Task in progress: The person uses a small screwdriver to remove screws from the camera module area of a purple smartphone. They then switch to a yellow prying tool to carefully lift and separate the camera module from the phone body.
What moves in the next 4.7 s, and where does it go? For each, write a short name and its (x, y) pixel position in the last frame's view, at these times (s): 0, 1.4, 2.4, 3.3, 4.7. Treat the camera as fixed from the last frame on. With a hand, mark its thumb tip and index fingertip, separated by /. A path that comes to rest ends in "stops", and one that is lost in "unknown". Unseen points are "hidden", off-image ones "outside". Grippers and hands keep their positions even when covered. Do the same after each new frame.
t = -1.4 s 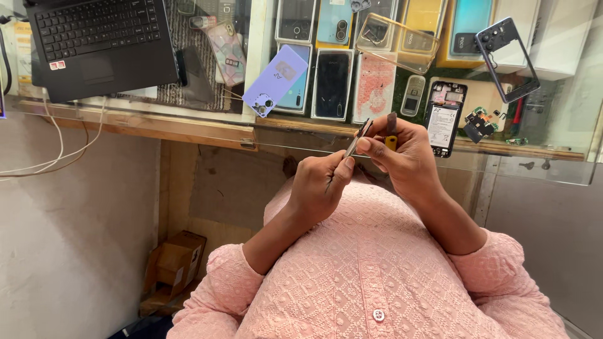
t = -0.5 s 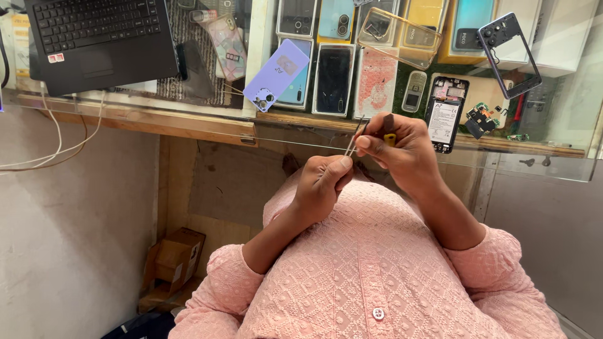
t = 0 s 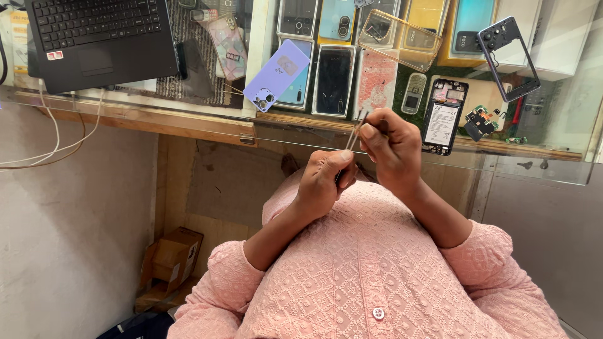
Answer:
metal tweezers: (349, 147) (354, 131) (349, 139) (351, 141) (352, 144)
yellow-handled prying blade: hidden (390, 121) (379, 144) hidden (408, 127)
left hand: (346, 151)/(343, 182) (350, 136)/(368, 144) (343, 131)/(344, 165) (351, 141)/(352, 173) (346, 139)/(331, 166)
right hand: (366, 124)/(365, 134) (369, 114)/(370, 121) (364, 137)/(368, 125) (369, 134)/(376, 129) (387, 112)/(393, 114)

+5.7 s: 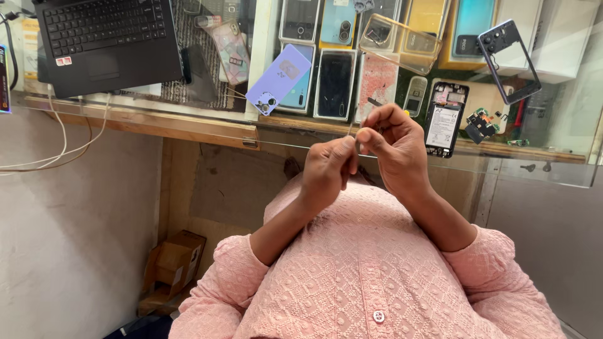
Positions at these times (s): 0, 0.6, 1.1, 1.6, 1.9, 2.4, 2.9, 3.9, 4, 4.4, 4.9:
metal tweezers: (354, 143) (360, 145) (356, 140) (353, 144) (358, 150) (359, 189) (357, 184) (363, 158) (364, 158) (366, 170) (363, 190)
left hand: (347, 139)/(358, 164) (356, 140)/(356, 173) (348, 136)/(358, 162) (359, 144)/(347, 158) (360, 155)/(354, 152) (345, 191)/(334, 196) (351, 189)/(338, 194) (361, 165)/(360, 153) (361, 165)/(362, 153) (363, 175)/(363, 170) (348, 197)/(338, 200)
right hand: (365, 132)/(367, 123) (383, 114)/(369, 132) (371, 122)/(367, 120) (361, 136)/(370, 105) (363, 151)/(371, 140) (369, 190)/(370, 186) (374, 189)/(363, 184) (420, 124)/(429, 126) (410, 126)/(414, 119) (377, 166)/(383, 163) (385, 200)/(374, 200)

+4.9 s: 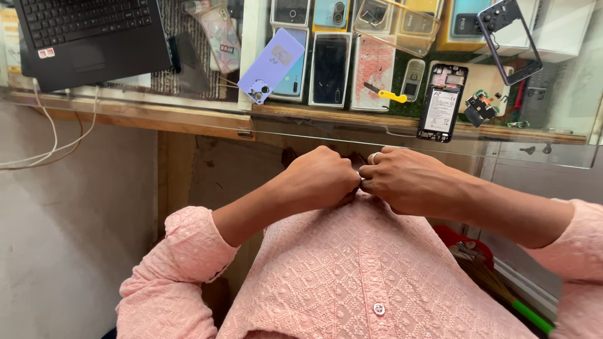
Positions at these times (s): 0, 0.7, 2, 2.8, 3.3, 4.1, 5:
metal tweezers: (361, 178) (361, 135) (358, 144) (361, 136) (360, 135) (368, 154) (368, 140)
left hand: (346, 186)/(335, 189) (359, 142)/(358, 128) (357, 143)/(364, 140) (362, 138)/(372, 144) (363, 139)/(359, 128) (359, 158)/(352, 165) (367, 146)/(353, 156)
right hand: (383, 188)/(373, 188) (388, 141)/(409, 150) (398, 124)/(397, 106) (387, 121)/(380, 119) (373, 127)/(380, 116) (395, 155)/(381, 146) (382, 139)/(383, 131)

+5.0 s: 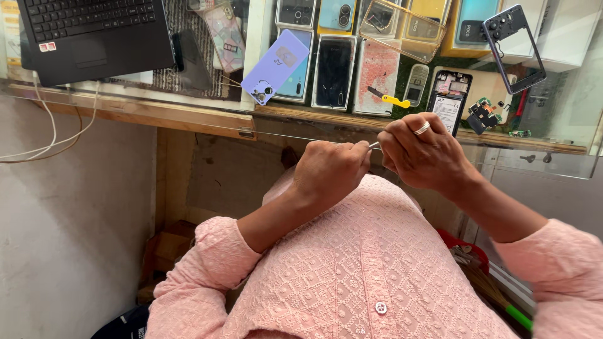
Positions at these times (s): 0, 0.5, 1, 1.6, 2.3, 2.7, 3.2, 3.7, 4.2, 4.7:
metal tweezers: (371, 146) (373, 125) (377, 121) (373, 124) (407, 145) (387, 143) (406, 124) (375, 126) (376, 127) (365, 134)
purple phone back cover: (275, 67) (275, 67) (275, 67) (275, 67) (272, 65) (265, 61) (272, 59) (298, 71) (293, 72) (296, 76)
left hand: (370, 152)/(356, 161) (369, 133)/(369, 118) (370, 130)/(375, 103) (377, 129)/(380, 112) (282, 87)/(259, 61) (278, 87)/(251, 59) (298, 91)/(306, 85) (327, 112)/(335, 107) (336, 115)/(340, 102) (344, 119)/(347, 107)
right hand: (385, 145)/(386, 137) (412, 116)/(421, 119) (388, 115)/(389, 114) (395, 105)/(390, 111) (416, 110)/(399, 116) (384, 133)/(375, 130) (392, 116)/(393, 108) (364, 125)/(367, 119) (371, 124)/(367, 120) (358, 136)/(355, 129)

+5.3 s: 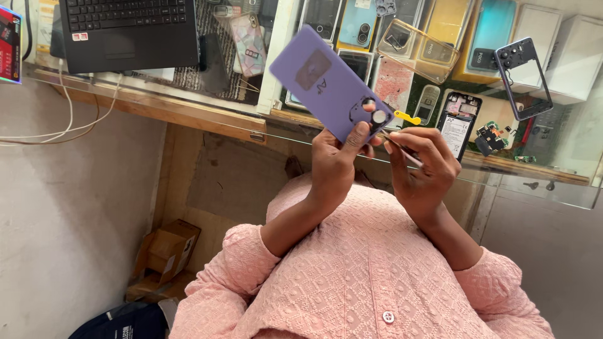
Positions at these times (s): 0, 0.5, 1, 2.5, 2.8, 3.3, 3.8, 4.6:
metal tweezers: (403, 151) (402, 141) (400, 138) (419, 116) (433, 120) (421, 104) (395, 88) (364, 87)
purple phone back cover: (330, 85) (327, 93) (328, 100) (363, 83) (371, 100) (355, 77) (307, 41) (285, 35)
left hand: (364, 125)/(372, 121) (367, 125)/(373, 123) (374, 126)/(377, 119) (400, 109)/(400, 103) (409, 116)/(410, 112) (393, 99)/(396, 90) (357, 78)/(364, 73) (340, 77)/(345, 75)
right hand: (388, 139)/(395, 134) (390, 137)/(391, 135) (392, 131)/(397, 126) (416, 114)/(416, 107) (435, 119)/(428, 110) (416, 109)/(416, 93) (386, 92)/(383, 76) (368, 91)/(360, 83)

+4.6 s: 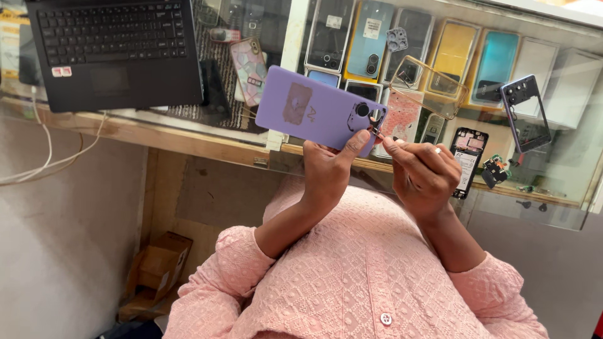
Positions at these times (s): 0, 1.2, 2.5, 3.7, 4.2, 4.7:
metal tweezers: (388, 142) (418, 129) (414, 126) (402, 119) (407, 118) (408, 122)
purple phone back cover: (320, 111) (346, 109) (345, 99) (341, 93) (341, 96) (346, 98)
left hand: (366, 134)/(369, 130) (393, 126)/(397, 120) (392, 117)/(394, 114) (382, 114)/(386, 112) (384, 112)/(386, 108) (393, 117)/(395, 110)
right hand: (391, 144)/(386, 140) (431, 133)/(419, 124) (419, 134)/(417, 121) (407, 127)/(404, 114) (406, 129)/(407, 115) (414, 126)/(410, 119)

